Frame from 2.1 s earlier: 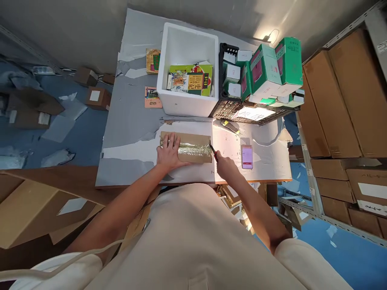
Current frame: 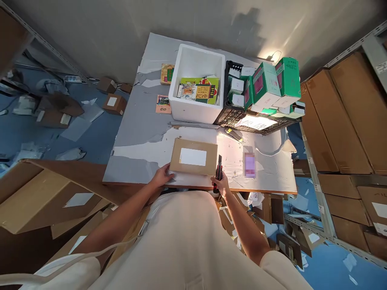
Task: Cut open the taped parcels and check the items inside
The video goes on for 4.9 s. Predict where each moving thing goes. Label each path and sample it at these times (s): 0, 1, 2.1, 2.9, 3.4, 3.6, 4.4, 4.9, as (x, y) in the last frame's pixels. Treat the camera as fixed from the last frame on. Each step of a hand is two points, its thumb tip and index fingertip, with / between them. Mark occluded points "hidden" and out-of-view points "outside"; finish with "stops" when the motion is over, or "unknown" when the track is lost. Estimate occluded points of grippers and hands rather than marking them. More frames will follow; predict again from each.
small taped cardboard box: (193, 159) (194, 150) (195, 151) (198, 151) (198, 151) (198, 152) (194, 150) (195, 149)
red and black utility knife: (218, 173) (197, 146) (233, 158) (230, 164) (226, 163) (226, 170) (224, 162) (218, 145)
right hand: (212, 178)/(215, 172) (204, 153)/(199, 142) (247, 164)/(227, 156) (229, 168)/(230, 157) (228, 169)/(225, 158) (227, 173)/(221, 161) (223, 159)/(225, 160) (218, 144)/(219, 144)

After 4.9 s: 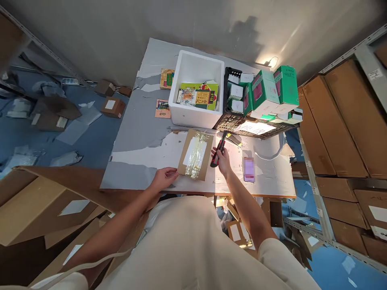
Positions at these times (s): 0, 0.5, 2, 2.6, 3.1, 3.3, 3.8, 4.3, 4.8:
red and black utility knife: (218, 151) (212, 178) (223, 169) (218, 166) (217, 170) (228, 177) (221, 164) (221, 177) (221, 177)
left hand: (179, 172)/(178, 169) (188, 134)/(189, 129) (188, 170)/(180, 143) (189, 169)/(180, 143) (190, 168)/(181, 144) (189, 168)/(180, 144) (178, 175)/(178, 163) (176, 178)/(179, 163) (175, 177)/(179, 164)
right hand: (218, 150)/(219, 149) (213, 177)/(211, 176) (223, 171)/(221, 158) (221, 172)/(217, 158) (221, 177)/(218, 164) (227, 182)/(230, 169) (220, 174)/(224, 166) (204, 153)/(198, 144) (208, 148)/(202, 144)

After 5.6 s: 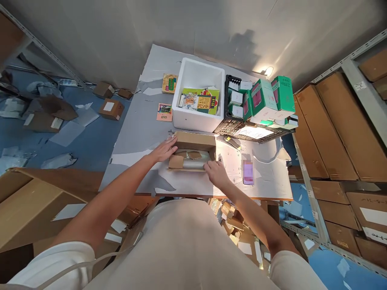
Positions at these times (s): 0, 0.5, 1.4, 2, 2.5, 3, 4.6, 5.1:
small taped cardboard box: (192, 155) (192, 158) hidden hidden (191, 159) (189, 161) (190, 157) (190, 163)
left hand: (177, 147)/(177, 138) (180, 172)/(175, 141) unknown
right hand: (207, 172)/(204, 170) (201, 169)/(201, 164) (196, 169)/(193, 168) (200, 172)/(197, 162) (201, 172)/(198, 168) (202, 170)/(199, 170) (185, 160)/(177, 160) (209, 158)/(205, 164)

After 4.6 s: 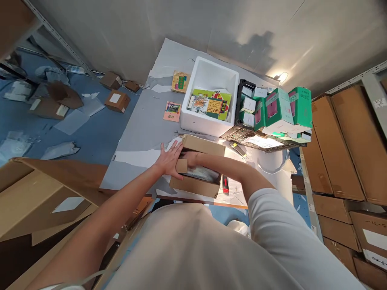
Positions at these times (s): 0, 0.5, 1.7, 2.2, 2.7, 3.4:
small taped cardboard box: (198, 167) (198, 174) (197, 244) stops
white foam wrapping sheet: (201, 171) (207, 167) (193, 175) (145, 160) (145, 166) (145, 166)
green product pack with Chinese lettering: hidden hidden (187, 161) (221, 152) (211, 152) (202, 158)
left hand: (184, 178)/(183, 146) (183, 178)/(185, 147) (169, 164)/(175, 154) (121, 159)/(122, 148) (183, 178)/(177, 154) (180, 176)/(185, 168)
right hand: (189, 165)/(181, 164) (217, 169)/(211, 174) (201, 179)/(201, 160) (231, 169)/(230, 158) (222, 169)/(221, 157) (231, 143)/(226, 139)

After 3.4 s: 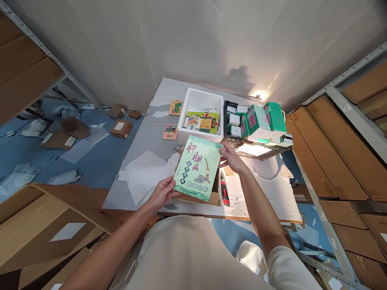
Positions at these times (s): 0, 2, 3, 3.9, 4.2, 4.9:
small taped cardboard box: (203, 198) (203, 198) hidden hidden (191, 174) (182, 168)
white foam wrapping sheet: (147, 176) (149, 178) hidden hidden hidden (149, 192)
green product pack with Chinese lettering: (198, 168) (200, 122) stops
left hand: (177, 181)/(182, 175) (142, 178)/(144, 176) unknown
right hand: (218, 149)/(215, 146) (232, 151)/(235, 145) unknown

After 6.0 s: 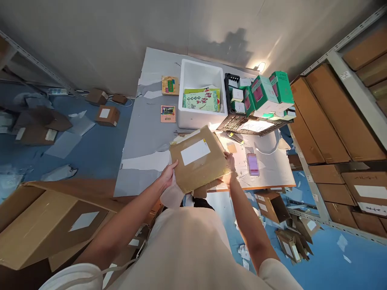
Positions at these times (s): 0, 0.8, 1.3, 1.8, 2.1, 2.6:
small taped cardboard box: (200, 160) (208, 165) (218, 167) (277, 211) (297, 267) (280, 248)
white foam wrapping sheet: (171, 190) (161, 180) (173, 184) (231, 190) (248, 201) (262, 208)
left hand: (180, 160)/(185, 161) (179, 163)/(176, 155) (189, 160)/(183, 154) (252, 194)/(248, 188) (270, 223)/(266, 221) (282, 231)/(274, 228)
right hand: (221, 162)/(220, 153) (236, 168)/(238, 162) (244, 182)/(243, 169) (303, 241)/(297, 232) outside (289, 285)/(287, 286)

